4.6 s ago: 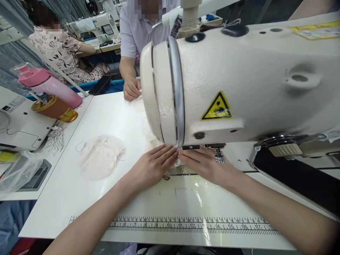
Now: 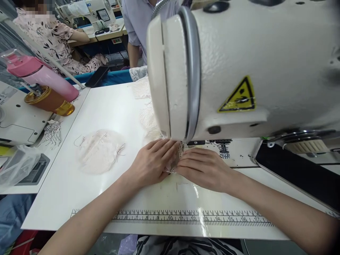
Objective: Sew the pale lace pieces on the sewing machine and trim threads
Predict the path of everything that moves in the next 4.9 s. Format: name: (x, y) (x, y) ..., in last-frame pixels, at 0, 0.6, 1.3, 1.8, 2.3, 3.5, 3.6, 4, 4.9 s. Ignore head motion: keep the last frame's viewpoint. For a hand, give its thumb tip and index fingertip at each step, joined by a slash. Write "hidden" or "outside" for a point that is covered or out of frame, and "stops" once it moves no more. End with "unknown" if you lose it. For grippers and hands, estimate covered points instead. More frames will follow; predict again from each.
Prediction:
pale lace piece: (170, 156) (172, 159) (175, 155) (177, 157) (167, 149) (161, 138) stops
left hand: (170, 163)/(179, 145) (169, 161)/(182, 146) (174, 162)/(183, 144) (176, 162)/(184, 145) (171, 161)/(181, 150) (176, 157)/(179, 145) (176, 157)/(180, 144) (177, 155)/(179, 144) (180, 157)/(182, 142)
right hand: (182, 167)/(179, 171) (182, 166)/(180, 171) (190, 158)/(186, 166) (192, 153)/(194, 156) (188, 156)/(183, 158) (194, 144)/(184, 145) (194, 144)/(184, 143) (198, 143)/(183, 144) (187, 151)/(182, 145)

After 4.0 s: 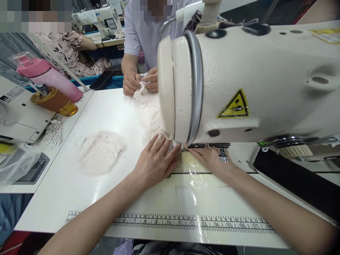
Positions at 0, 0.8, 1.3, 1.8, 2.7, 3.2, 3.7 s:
left hand: (178, 159)/(180, 147) (180, 160)/(183, 146) (179, 160)/(181, 148) (179, 158)/(179, 147) (166, 150)/(165, 142) (110, 159)/(111, 160) (98, 150)/(98, 152)
right hand: (198, 148)/(184, 148) (188, 154)/(183, 149) (189, 157)/(184, 148) (186, 157)/(182, 147) (194, 154)/(190, 149) (195, 148)/(193, 151) (192, 150)/(192, 146)

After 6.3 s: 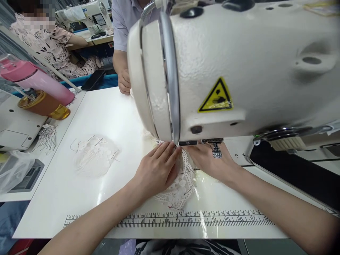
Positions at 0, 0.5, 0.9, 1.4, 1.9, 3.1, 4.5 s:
pale lace piece: (173, 177) (175, 176) (173, 168) (174, 161) (173, 161) (168, 158) (160, 153)
left hand: (177, 164)/(181, 148) (177, 163)/(181, 146) (187, 206)/(186, 196) (162, 170)/(160, 170) (184, 174)/(180, 170) (171, 167)/(181, 164) (167, 161)/(172, 158)

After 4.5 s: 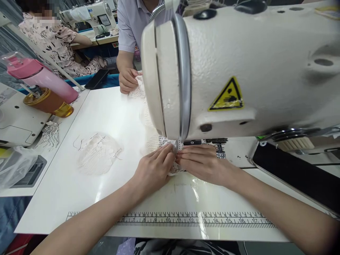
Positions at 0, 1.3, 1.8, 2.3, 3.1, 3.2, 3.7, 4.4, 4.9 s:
pale lace piece: (163, 152) (164, 148) (165, 144) (163, 142) stops
left hand: (169, 161)/(174, 158) (175, 162)/(181, 148) (176, 160)/(182, 147) (168, 159)/(178, 149) (177, 161)/(178, 148) (175, 160)/(178, 148) (173, 160)/(176, 147) (176, 161)/(178, 146) (178, 160)/(180, 146)

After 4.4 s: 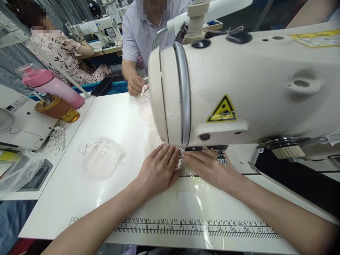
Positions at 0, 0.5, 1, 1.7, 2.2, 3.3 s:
pale lace piece: (165, 148) (164, 147) (165, 147) (162, 143) (162, 141) (160, 141)
left hand: (178, 166)/(180, 152) (180, 166)/(181, 151) (174, 165)/(180, 155) (172, 161)/(178, 151) (175, 161)/(179, 150) (176, 162)/(181, 152)

